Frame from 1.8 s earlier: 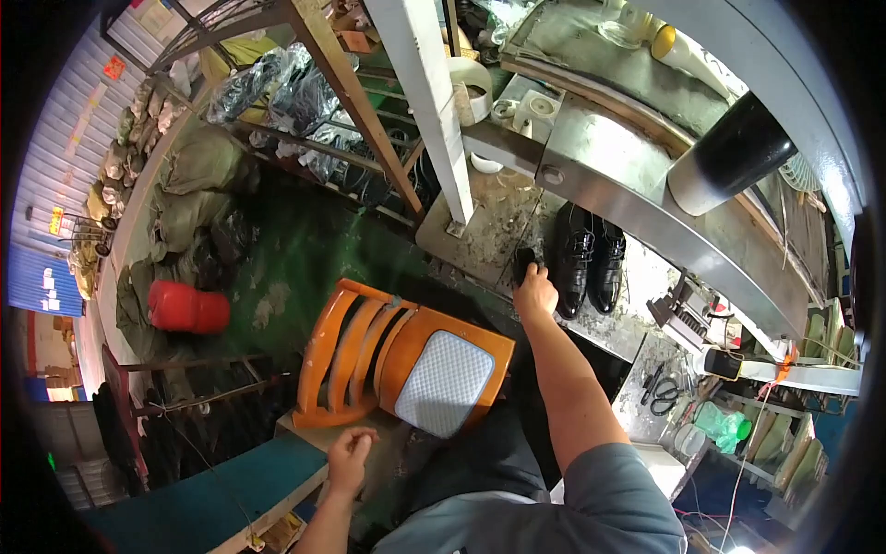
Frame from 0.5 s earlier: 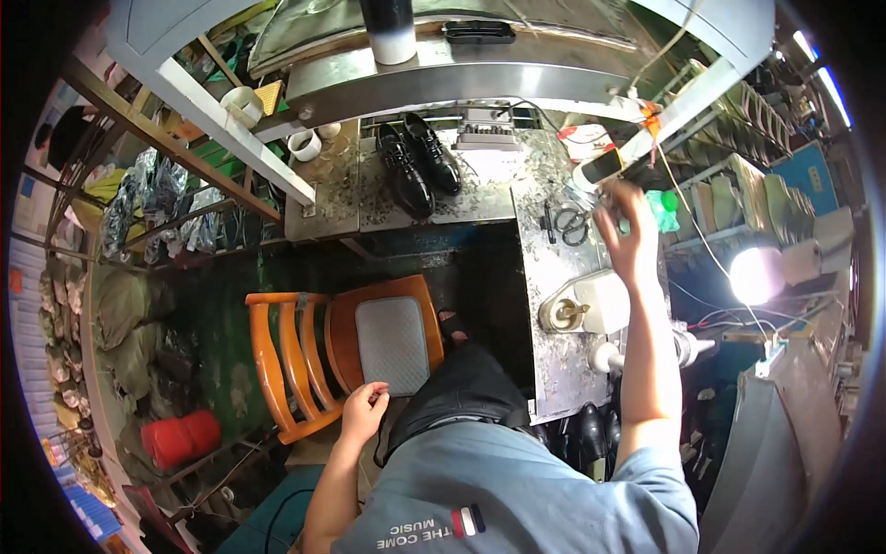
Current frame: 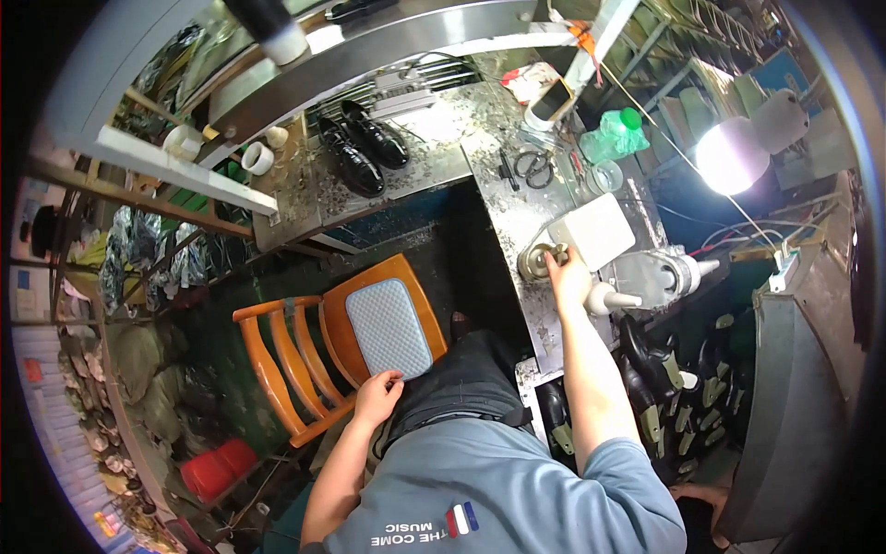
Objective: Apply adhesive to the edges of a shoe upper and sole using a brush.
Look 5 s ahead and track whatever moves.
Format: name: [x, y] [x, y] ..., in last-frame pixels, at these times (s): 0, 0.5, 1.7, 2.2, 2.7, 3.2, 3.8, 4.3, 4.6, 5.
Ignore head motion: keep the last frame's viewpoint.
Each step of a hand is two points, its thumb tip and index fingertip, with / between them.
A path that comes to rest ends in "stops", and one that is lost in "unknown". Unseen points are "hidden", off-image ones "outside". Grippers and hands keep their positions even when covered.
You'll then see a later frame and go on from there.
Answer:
white plastic glue dispenser: [581, 238] [581, 238] [581, 238] [581, 238] [575, 253] [561, 250] [567, 254] [575, 250] [575, 232] [551, 233]
small glue brush: [550, 253] [550, 277] [563, 307] [555, 324] hidden hidden hidden hidden hidden hidden
left hand: [403, 384]/[400, 376] [393, 376]/[391, 370] [390, 377]/[386, 370] [577, 295]/[576, 222] [588, 278]/[587, 219] [581, 271]/[577, 216] [594, 273]/[592, 223] [604, 272]/[605, 208] [608, 268]/[609, 196] [583, 279]/[549, 201]
right hand: [547, 257]/[568, 250] [551, 289]/[553, 273] [556, 323]/[565, 306] [548, 345]/[557, 323] [547, 303]/[565, 296] [542, 277]/[541, 282] [549, 283]/[540, 283] [558, 274]/[545, 264] [549, 267]/[534, 258] [539, 297]/[515, 287]

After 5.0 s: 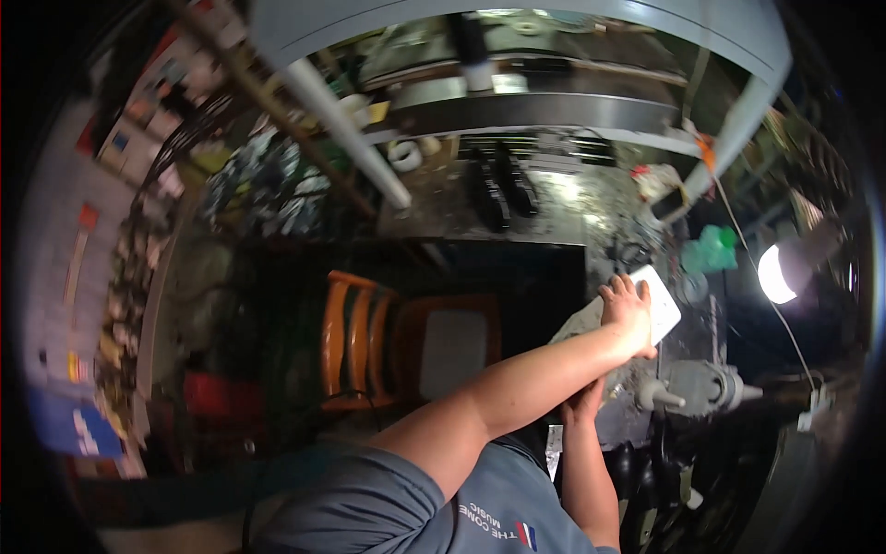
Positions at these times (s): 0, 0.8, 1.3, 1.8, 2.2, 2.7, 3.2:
white plastic glue dispenser: [630, 316] [483, 363] [455, 388] [429, 439] [427, 480] [412, 543] outside
left hand: [645, 356]/[639, 280] [430, 452]/[408, 414] unknown
right hand: [602, 365]/[584, 350] [538, 358]/[510, 362] [474, 392]/[472, 404] [431, 437]/[434, 451] [431, 485]/[440, 495] [402, 546]/[415, 551] outside

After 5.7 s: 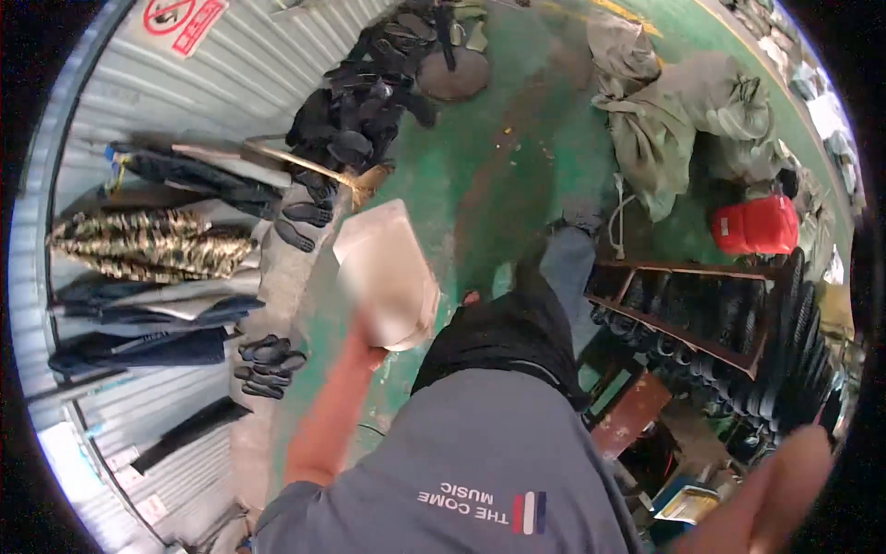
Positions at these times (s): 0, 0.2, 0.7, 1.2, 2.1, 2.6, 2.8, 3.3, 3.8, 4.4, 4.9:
white plastic glue dispenser: [388, 274] [391, 216] [484, 86] [605, 58] [747, 117] [749, 132] [745, 129] [744, 138] [737, 147] [727, 155] [726, 162]
small white jerrycan cap: hidden hidden hidden hidden [773, 189] [773, 189] [766, 194] [765, 196] [762, 164] [748, 148] [748, 148]
left hand: [358, 307]/[382, 300] [371, 230]/[394, 229] [464, 85]/[480, 93] [590, 44]/[597, 59] [741, 105]/[744, 118] [747, 118]/[745, 131] [744, 117]/[743, 129] [746, 134]/[744, 143] [741, 145]/[739, 154] [729, 152]/[728, 160] [726, 157]/[725, 166]
right hand: [718, 332]/[717, 287] [613, 208]/[610, 194] [573, 165]/[564, 163] [634, 101]/[625, 102] [735, 248]/[730, 255] [764, 202]/[762, 208] [759, 205]/[756, 208] [759, 205]/[757, 210] [761, 174]/[759, 177] [752, 159]/[750, 166] [770, 220]/[770, 223]

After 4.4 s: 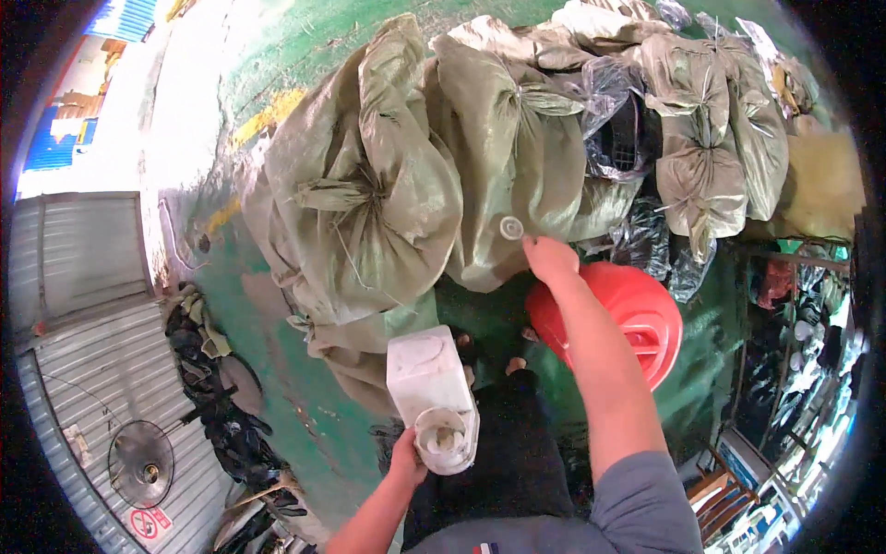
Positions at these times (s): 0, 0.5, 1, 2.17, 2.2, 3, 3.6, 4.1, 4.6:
white plastic glue dispenser: [432, 397] [448, 385] [495, 380] [514, 336] [514, 337] [490, 338] [476, 334] [470, 331] [468, 329]
red plastic jerrycan: [613, 323] [610, 331] [609, 330] [607, 359] [607, 360] [579, 369] [562, 371] [551, 370] [546, 370]
left hand: [416, 426]/[432, 419] [428, 409]/[445, 404] [480, 403]/[490, 398] [507, 359]/[498, 363] [508, 358]/[498, 363] [485, 358]/[473, 360] [474, 353]/[460, 356] [468, 348]/[455, 355] [467, 346]/[454, 353]
right hand: [529, 245]/[538, 251] [619, 367]/[630, 351] [614, 352]/[627, 348] [591, 376]/[608, 373] [591, 376]/[607, 373] [549, 382]/[570, 382] [527, 382]/[545, 378] [517, 378]/[530, 377] [512, 378]/[523, 375]

